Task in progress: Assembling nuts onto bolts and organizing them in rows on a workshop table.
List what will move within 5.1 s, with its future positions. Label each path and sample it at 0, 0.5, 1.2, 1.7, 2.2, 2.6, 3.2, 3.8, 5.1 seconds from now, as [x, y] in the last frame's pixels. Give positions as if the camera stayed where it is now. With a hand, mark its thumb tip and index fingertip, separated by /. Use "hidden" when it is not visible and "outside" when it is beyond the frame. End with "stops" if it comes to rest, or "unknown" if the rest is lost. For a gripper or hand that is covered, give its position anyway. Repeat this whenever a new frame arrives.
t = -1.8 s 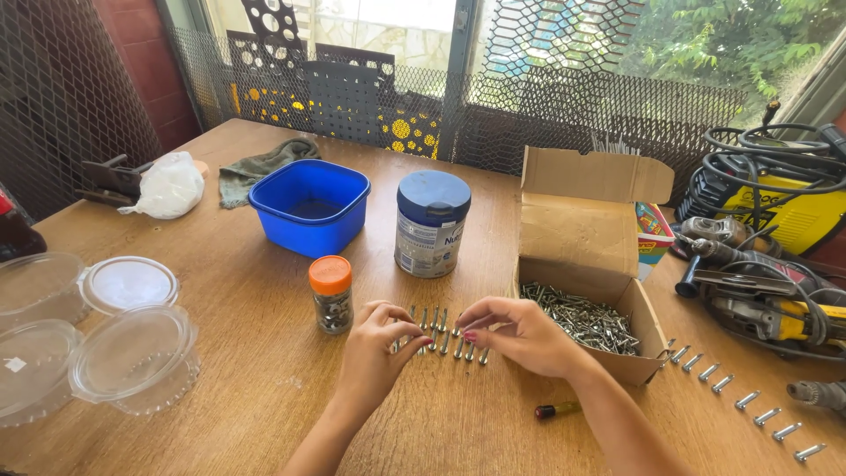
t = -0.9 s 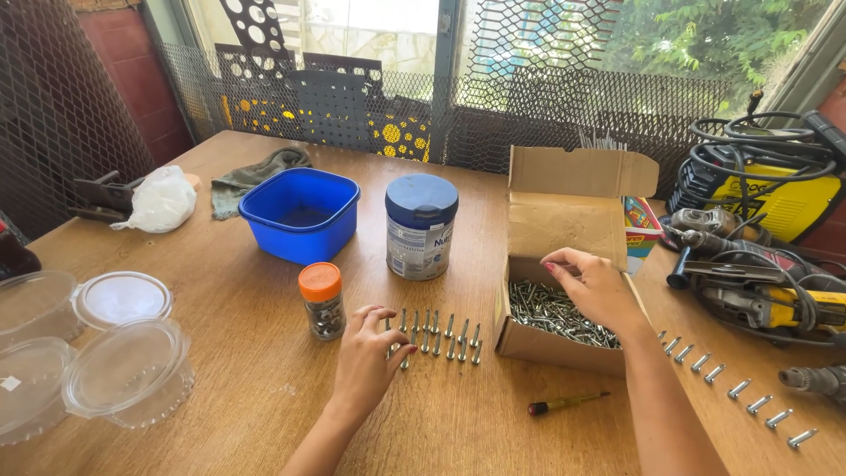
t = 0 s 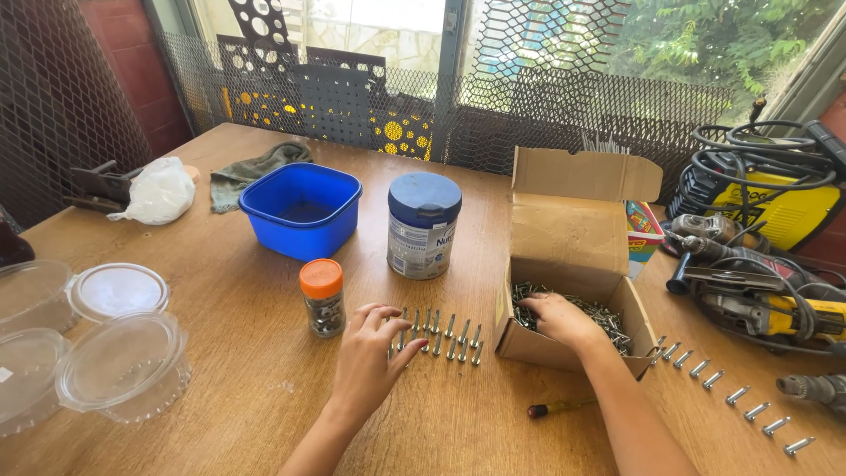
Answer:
left hand: [424, 342]/[410, 326] [427, 342]/[413, 328] [425, 342]/[414, 330] [425, 342]/[413, 329] [423, 342]/[413, 330] [421, 343]/[413, 330] [421, 344]/[414, 333] [422, 343]/[415, 333] [443, 368]/[444, 347]
right hand: [549, 320]/[518, 300] [546, 321]/[523, 301] [535, 320]/[531, 300] [529, 310]/[544, 311] [534, 309]/[538, 305] [543, 305]/[547, 298] [550, 306]/[546, 298] [555, 289]/[549, 291] [447, 341]/[446, 351]

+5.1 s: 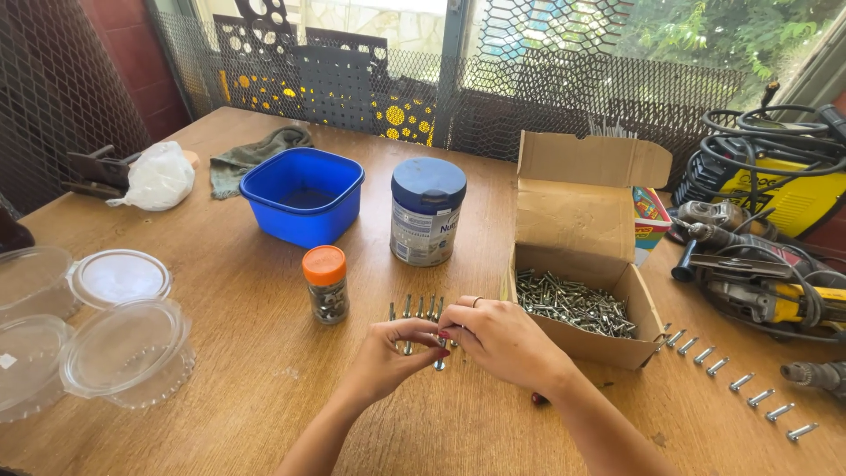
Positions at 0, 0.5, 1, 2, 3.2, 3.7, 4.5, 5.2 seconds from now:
silver bolt: [440, 354] [427, 345] stops
silver bolt: hidden hidden hidden hidden [508, 268] [431, 318] [441, 334] [444, 350]
left hand: [447, 355]/[448, 334] [432, 340]/[425, 333] [429, 344]/[423, 341] [425, 338]/[422, 334] [432, 326]/[429, 321] [419, 317]/[422, 307] [446, 339]/[445, 327] [448, 344]/[444, 338]
right hand: [451, 328]/[450, 338] [523, 269]/[525, 271] [545, 261]/[547, 266] [537, 301]/[544, 298] [525, 281]/[524, 276] [441, 333]/[444, 326] [505, 270]/[505, 263] [559, 267]/[558, 267]

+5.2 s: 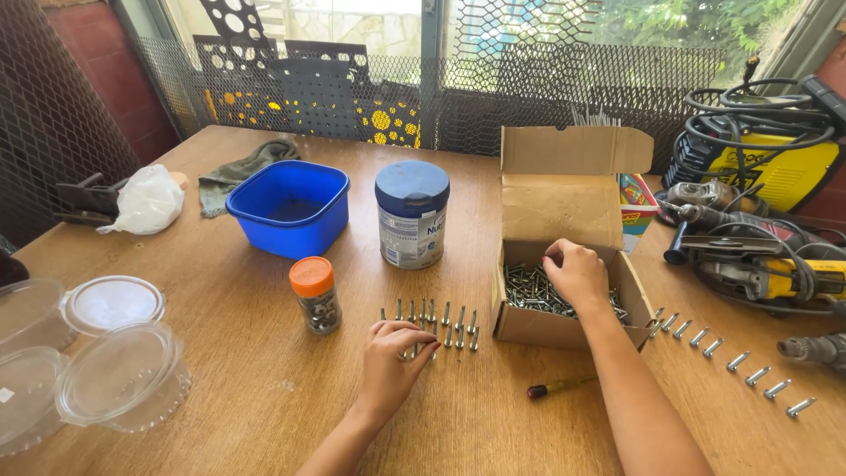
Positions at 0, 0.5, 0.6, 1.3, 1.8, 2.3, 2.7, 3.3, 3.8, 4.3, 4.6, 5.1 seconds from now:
silver bolt: hidden hidden hidden hidden [529, 276] [483, 316] [446, 339] [499, 359] [663, 328] [668, 336] stops
left hand: [439, 346]/[435, 340] [442, 349]/[438, 344] [441, 347]/[437, 341] [437, 343]/[432, 341] [432, 340]/[429, 336] [438, 342]/[439, 338] [455, 363]/[452, 352] [462, 373]/[460, 363] [442, 363]/[444, 357] [435, 353]/[439, 352] stops
right hand: [548, 259]/[547, 259] [519, 279]/[514, 280] [516, 282]/[513, 283] [515, 286]/[516, 292] [530, 262]/[529, 271] [480, 301]/[476, 301] [446, 316]/[442, 329] [505, 350]/[500, 349] [663, 320]/[665, 321] [677, 332]/[671, 328] [676, 333]/[669, 330] [646, 296]/[650, 293]

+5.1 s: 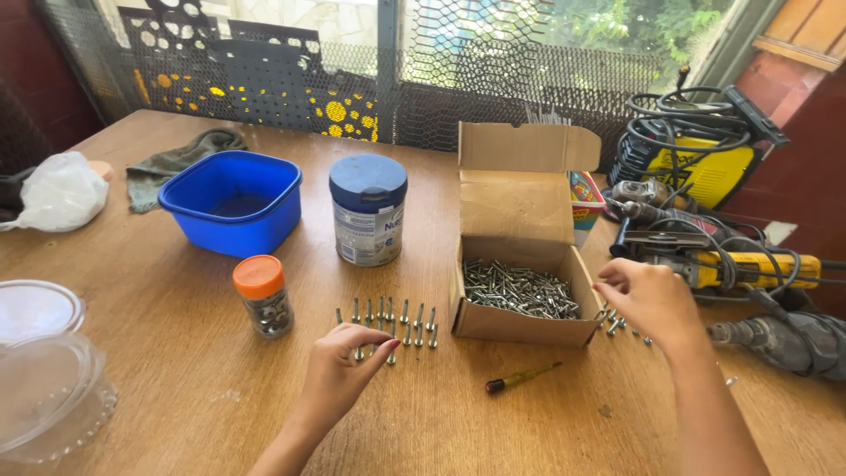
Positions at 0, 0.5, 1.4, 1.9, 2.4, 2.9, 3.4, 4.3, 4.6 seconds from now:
silver bolt: hidden hidden [472, 253] [397, 324] [399, 322] [535, 309] [577, 320] [627, 332] [628, 335]
left hand: [397, 347]/[394, 345] [383, 333]/[381, 326] [388, 335]/[385, 330] [395, 340]/[394, 332] [393, 340]/[390, 325] [404, 350]/[404, 340] [401, 351]/[396, 348] stops
right hand: [595, 287]/[598, 284] [483, 280]/[483, 275] [481, 259]/[478, 257] [415, 319]/[405, 317] [419, 330]/[403, 316] [545, 317]/[538, 306] [653, 326]/[647, 324] [632, 331]/[631, 328] [628, 303]/[635, 303]

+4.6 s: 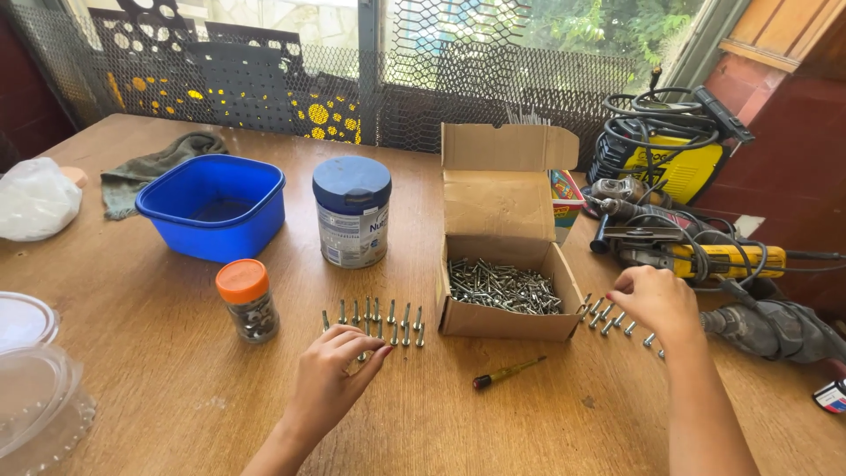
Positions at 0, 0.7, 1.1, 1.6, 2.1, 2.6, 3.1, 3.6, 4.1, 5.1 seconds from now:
silver bolt: hidden hidden hidden hidden [423, 289] [390, 317] [393, 347] [393, 352] stops
left hand: [389, 353]/[384, 349] [383, 348]/[379, 348] [388, 350]/[382, 352] [385, 348]/[379, 350] [393, 350]/[386, 322] [379, 336]/[383, 324] [384, 342]/[381, 331] [382, 342]/[378, 335] [385, 347]/[383, 339] [390, 355]/[388, 348]
right hand: [608, 296]/[614, 296] [496, 270]/[495, 267] [497, 277]/[497, 269] [502, 283]/[497, 275] [443, 283]/[435, 275] [411, 303]/[397, 311] [397, 336]/[389, 336] [391, 341]/[393, 343] [476, 271]/[472, 266] [506, 289]/[496, 273]

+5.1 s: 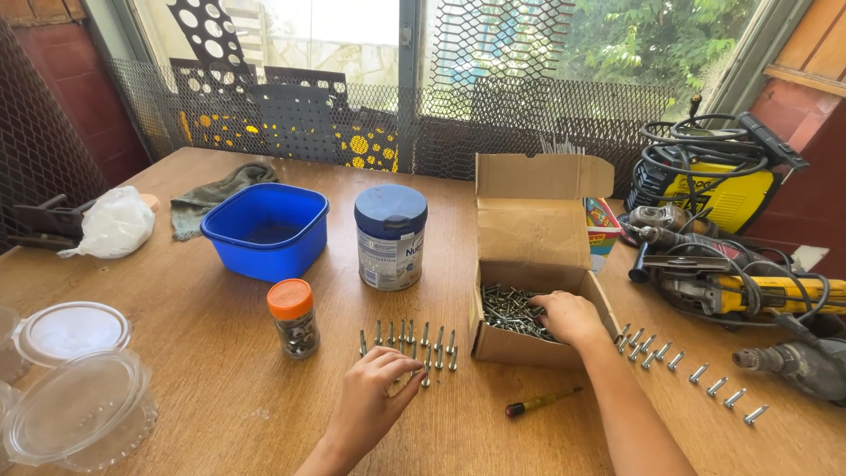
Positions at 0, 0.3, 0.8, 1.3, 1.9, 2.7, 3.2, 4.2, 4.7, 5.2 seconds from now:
silver bolt: hidden hidden [530, 275] [663, 359] [686, 365] [667, 368] stops
silver bolt: hidden hidden hidden hidden hidden hidden hidden [581, 342] [705, 375] [681, 380]
left hand: [425, 377]/[423, 370] [424, 377]/[422, 370] [426, 377]/[424, 372] [464, 339]/[462, 332] [487, 286]/[489, 291] [489, 293]/[492, 295] [484, 280]/[500, 275] [577, 332]/[585, 317] [474, 296]/[484, 301] [492, 305]/[486, 297]
right hand: [541, 316]/[531, 300] [533, 314]/[538, 307] [541, 282]/[529, 271] [669, 355]/[673, 349] [690, 369]/[687, 356] [669, 369]/[668, 351] [683, 365]/[697, 345] [582, 349]/[579, 320] [708, 378]/[715, 361] [680, 383]/[681, 370]

